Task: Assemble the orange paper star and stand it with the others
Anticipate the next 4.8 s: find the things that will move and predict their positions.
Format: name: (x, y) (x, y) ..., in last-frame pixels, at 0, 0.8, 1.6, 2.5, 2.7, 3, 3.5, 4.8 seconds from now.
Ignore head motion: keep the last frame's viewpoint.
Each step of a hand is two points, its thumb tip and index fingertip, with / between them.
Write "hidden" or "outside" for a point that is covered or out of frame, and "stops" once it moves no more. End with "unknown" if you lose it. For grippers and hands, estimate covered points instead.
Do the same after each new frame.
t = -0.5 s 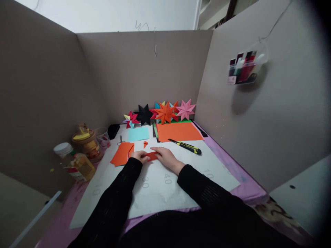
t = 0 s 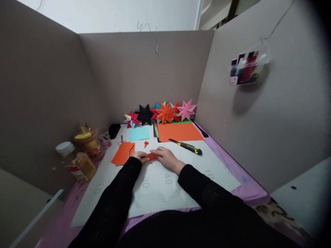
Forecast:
small orange paper square: (152, 156) (153, 154) (152, 156) (152, 154) (148, 152) (144, 151) (142, 154) (149, 153)
yellow and black utility knife: (188, 147) (188, 147) (188, 147) (188, 147) (188, 147) (183, 143) (161, 153) (178, 144)
left hand: (149, 159)/(148, 158) (150, 155)/(146, 159) (152, 152)/(151, 153) (152, 149)/(150, 151) (146, 147)/(146, 148) (142, 147)/(141, 149) (139, 150)/(139, 148) (146, 154)/(146, 151)
right hand: (157, 155)/(150, 152) (156, 156)/(156, 150) (155, 153)/(155, 153) (154, 152)/(155, 155) (166, 143)/(165, 142) (184, 147)/(184, 145) (163, 156)/(157, 147) (175, 140)/(174, 141)

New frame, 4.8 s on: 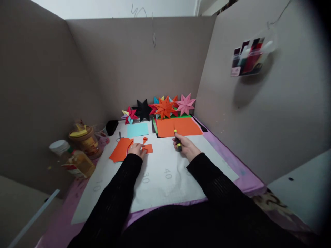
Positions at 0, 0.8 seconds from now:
yellow and black utility knife: (177, 139) (165, 148)
right hand: (174, 135)/(173, 137) (171, 147)/(162, 144)

